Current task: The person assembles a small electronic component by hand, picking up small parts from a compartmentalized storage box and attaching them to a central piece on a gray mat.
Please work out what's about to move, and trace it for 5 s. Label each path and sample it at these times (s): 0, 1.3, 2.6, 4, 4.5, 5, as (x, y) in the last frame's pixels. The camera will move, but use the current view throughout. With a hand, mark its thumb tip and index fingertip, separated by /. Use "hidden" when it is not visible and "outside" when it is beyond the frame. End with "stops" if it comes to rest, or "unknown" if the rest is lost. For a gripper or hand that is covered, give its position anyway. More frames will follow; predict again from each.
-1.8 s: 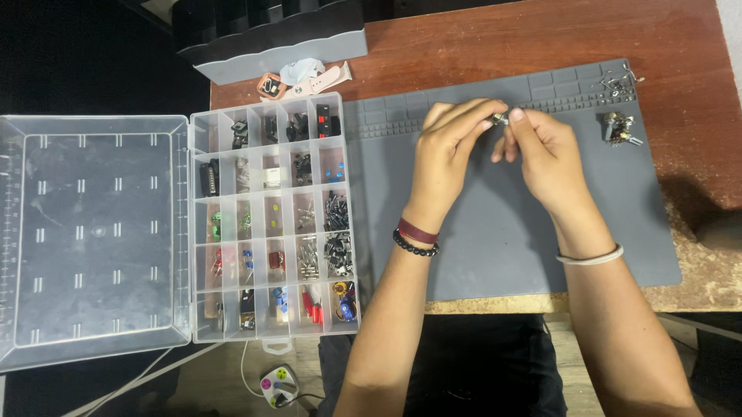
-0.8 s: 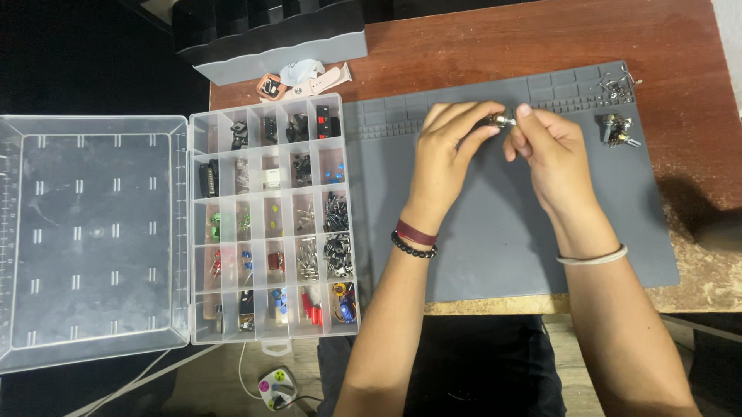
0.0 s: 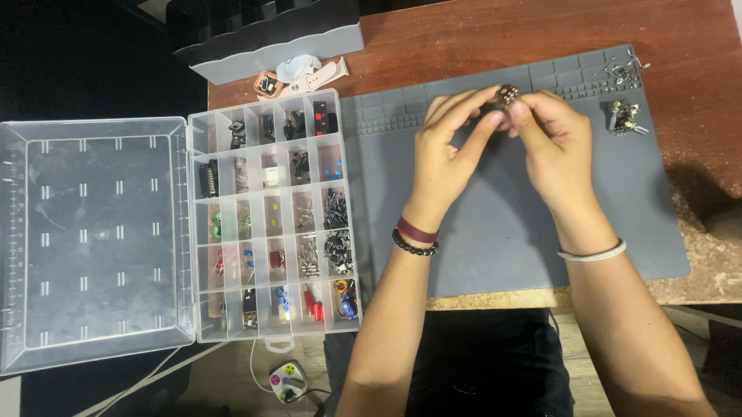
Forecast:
metal potentiometer: (507, 96) (507, 105) (502, 103) hidden (206, 146) (206, 146)
left hand: (499, 115)/(497, 87) (494, 112)/(509, 91) (492, 112)/(498, 96) (195, 147)/(185, 143) (294, 83)/(286, 91) (594, 86)/(649, 80)
right hand: (517, 99)/(505, 113) (528, 93)/(528, 137) (515, 103)/(509, 115) (532, 89)/(514, 114) (468, 139)/(464, 151) (457, 175)/(466, 184)

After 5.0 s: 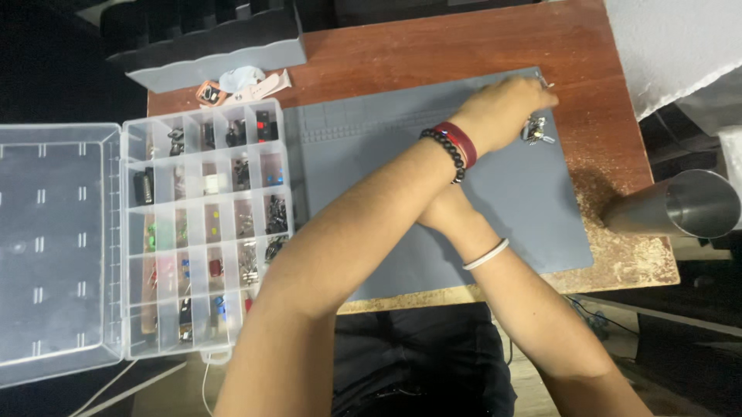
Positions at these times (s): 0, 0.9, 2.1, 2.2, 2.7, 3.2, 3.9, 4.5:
metal potentiometer: (539, 136) (413, 122) (387, 155) (388, 155) (396, 163) (392, 162) (395, 159) (390, 164)
left hand: (513, 110)/(555, 105) (417, 133)/(420, 117) (393, 162)/(387, 140) (390, 162)/(388, 142) (394, 164)/(396, 150) (392, 165)/(391, 152) (390, 164)/(392, 153) (390, 167)/(395, 157)
right hand: (402, 187)/(411, 195) (410, 183)/(418, 183) (407, 148)/(398, 164) (408, 148)/(397, 165) (411, 158)/(408, 156) (414, 151)/(406, 155) (406, 164)/(405, 147) (406, 162)/(413, 136)

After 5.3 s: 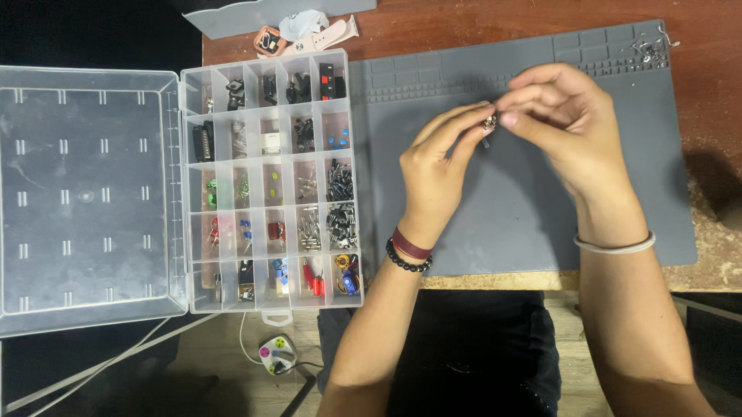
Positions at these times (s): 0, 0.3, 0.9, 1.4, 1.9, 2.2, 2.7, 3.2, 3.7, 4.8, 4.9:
left hand: (482, 125)/(491, 112) (484, 128)/(495, 111) (483, 124)/(493, 111) (482, 121)/(492, 107) (480, 121)/(488, 106) (481, 123)/(489, 107) (478, 121)/(485, 104) (478, 123)/(486, 106) (476, 122)/(483, 105) stops
right hand: (502, 118)/(514, 89) (499, 129)/(517, 96) (498, 119)/(507, 97) (501, 122)/(515, 94) (499, 116)/(504, 85) (508, 118)/(529, 78) (498, 122)/(517, 84) (496, 119)/(512, 88) (488, 126)/(499, 107) (510, 121)/(498, 91) (523, 115)/(507, 90)

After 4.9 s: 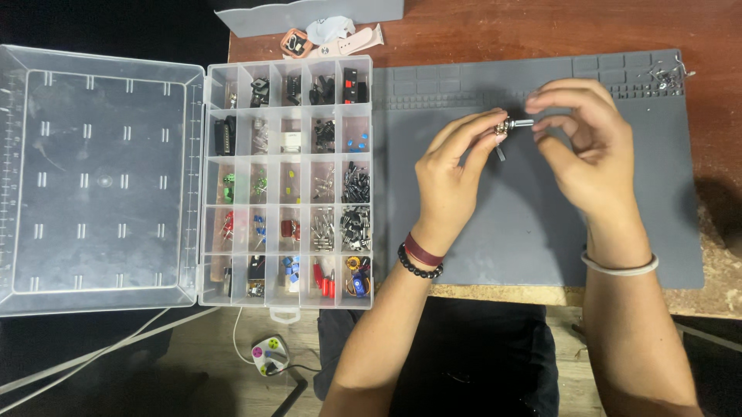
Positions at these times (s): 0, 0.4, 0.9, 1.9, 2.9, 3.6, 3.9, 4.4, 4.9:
metal potentiometer: (507, 125) (506, 127) (509, 128) (513, 131) (509, 128) (510, 129) (511, 130) (512, 130) (517, 138)
left hand: (494, 133)/(503, 117) (496, 135)/(504, 119) (497, 136)/(506, 121) (499, 139)/(508, 124) (496, 135)/(505, 122) (495, 136)/(507, 122) (498, 136)/(507, 123) (495, 139)/(509, 123) (499, 142)/(520, 128)
right hand: (543, 132)/(530, 107) (543, 139)/(520, 117) (546, 144)/(516, 121) (521, 133)/(522, 115) (523, 129)/(505, 144) (515, 137)/(508, 149) (512, 140)/(517, 123) (513, 132)/(516, 129) (527, 119)/(514, 139)

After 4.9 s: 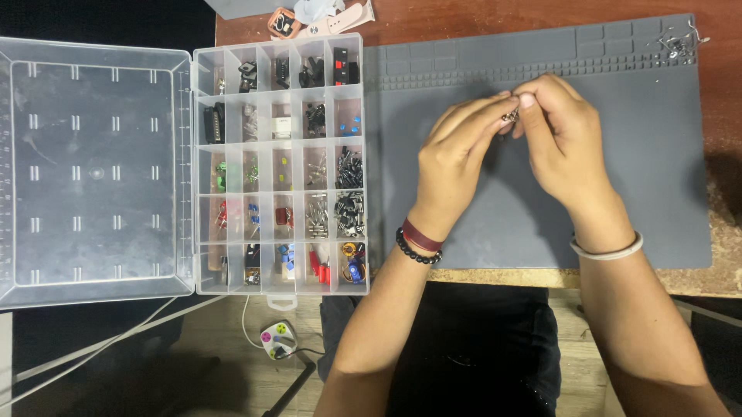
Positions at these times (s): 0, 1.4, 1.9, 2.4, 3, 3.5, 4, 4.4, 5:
metal potentiometer: (511, 115) (369, 131) (207, 75) (211, 73) (217, 71) stops
metal potentiometer: (488, 130) (488, 130) (488, 130) (493, 130) (545, 91) (531, 80) (530, 81) (529, 89) (525, 93)
left hand: (493, 119)/(515, 104) (384, 154)/(353, 120) (208, 87)/(201, 68) (202, 69)/(206, 68) (523, 96)/(529, 62) (501, 114)/(511, 87) (502, 114)/(513, 89) (496, 114)/(510, 95) (497, 115)/(506, 94)
right hand: (523, 94)/(510, 116) (540, 75)/(527, 91) (502, 109)/(500, 113) (497, 111)/(517, 124) (529, 107)/(528, 103) (513, 106)/(509, 97) (510, 111)/(504, 106) (516, 104)/(507, 111) (513, 118)/(513, 97)

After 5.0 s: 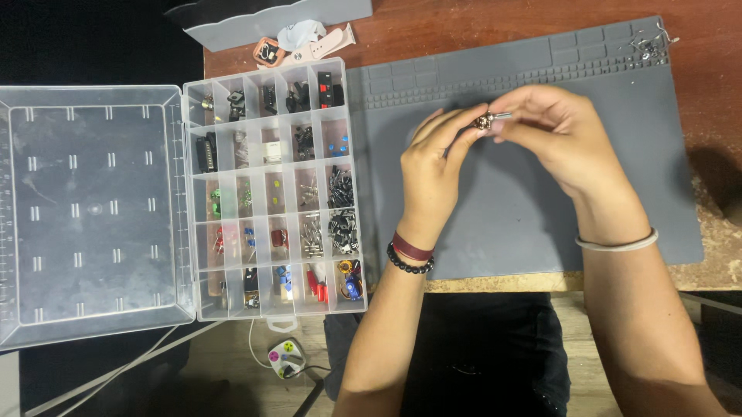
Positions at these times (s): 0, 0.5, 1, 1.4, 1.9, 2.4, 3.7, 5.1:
right hand: (493, 130)/(491, 111) (498, 128)/(505, 109) (502, 119)/(510, 93) (500, 124)/(512, 102) (505, 108)/(507, 95) (494, 119)/(495, 110) (492, 132)/(504, 114) (498, 128)/(511, 95)

